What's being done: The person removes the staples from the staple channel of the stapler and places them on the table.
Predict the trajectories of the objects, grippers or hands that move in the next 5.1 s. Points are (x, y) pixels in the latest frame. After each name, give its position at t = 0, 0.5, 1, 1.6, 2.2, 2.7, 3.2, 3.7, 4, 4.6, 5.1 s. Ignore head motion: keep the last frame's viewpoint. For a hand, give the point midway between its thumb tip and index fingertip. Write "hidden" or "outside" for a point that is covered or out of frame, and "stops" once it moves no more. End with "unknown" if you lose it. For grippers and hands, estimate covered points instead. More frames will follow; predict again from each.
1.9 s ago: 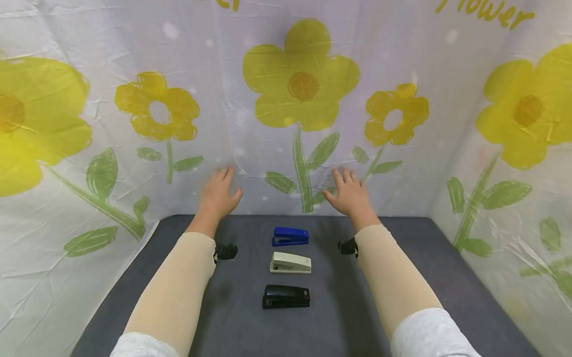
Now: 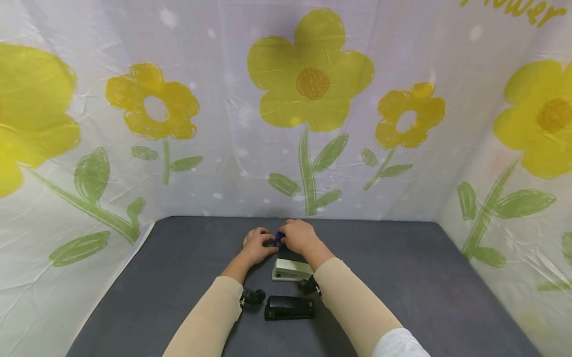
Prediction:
blue stapler: (280, 238) (280, 238) (294, 243) (297, 244) (302, 244) (303, 245) (303, 244) (301, 245) (296, 246) stops
right hand: (275, 236) (276, 236) (289, 224) (305, 221) (325, 228) (331, 237) (325, 232) (306, 230) (297, 240) (295, 242) (290, 239)

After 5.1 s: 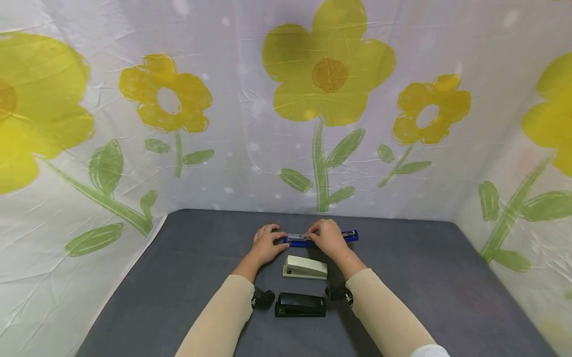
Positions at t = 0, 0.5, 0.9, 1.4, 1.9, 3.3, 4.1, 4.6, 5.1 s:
silver staple strip: (302, 237) (303, 236) (304, 236) (314, 231) (329, 226) (368, 232) (365, 244) stops
right hand: (301, 236) (302, 234) (303, 233) (313, 230) (328, 226) (366, 232) (365, 245) stops

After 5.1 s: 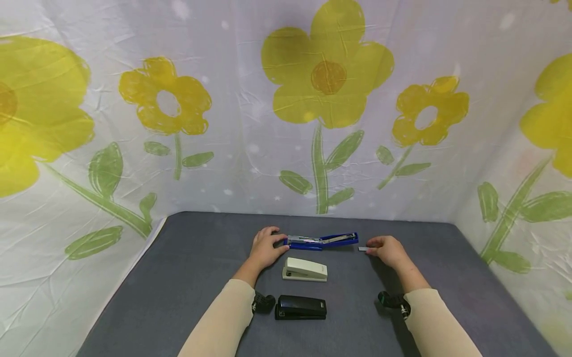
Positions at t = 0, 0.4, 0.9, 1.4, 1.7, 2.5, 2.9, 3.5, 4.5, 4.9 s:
blue stapler: (312, 243) (312, 243) (312, 243) (312, 243) (310, 244) (301, 245) (296, 245) (297, 246) (307, 244) (308, 244)
silver staple strip: (295, 238) (295, 238) (295, 238) (295, 238) (295, 238) (294, 238) (294, 238) (293, 237) (301, 229) (312, 227)
right hand: (362, 246) (358, 232) (340, 217) (314, 221) (302, 228) (294, 240) (293, 238) (287, 234) (300, 228) (310, 226)

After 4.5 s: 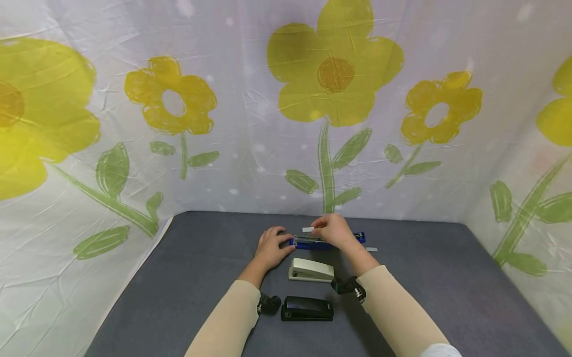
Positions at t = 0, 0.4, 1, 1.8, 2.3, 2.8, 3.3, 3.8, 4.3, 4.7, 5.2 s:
silver staple strip: (307, 229) (318, 227) (333, 225) (361, 224) (377, 228) (388, 237) (392, 247) stops
right hand: (306, 228) (316, 226) (333, 223) (360, 223) (375, 227) (386, 237) (391, 246) (389, 249) (388, 248) (390, 243) (368, 231)

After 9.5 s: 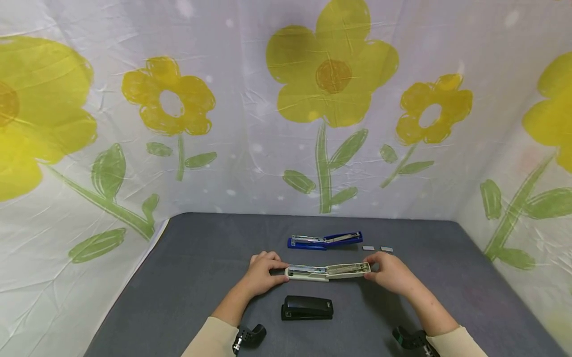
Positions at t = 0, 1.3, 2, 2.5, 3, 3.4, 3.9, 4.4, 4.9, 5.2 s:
silver staple strip: hidden hidden (309, 269) (308, 268) (308, 267) (308, 266) (314, 266) (322, 260) (337, 260) (351, 259)
right hand: (357, 269) (328, 256) (310, 271) (308, 272) (304, 265) (304, 266) (311, 266) (319, 261) (335, 262) (349, 261)

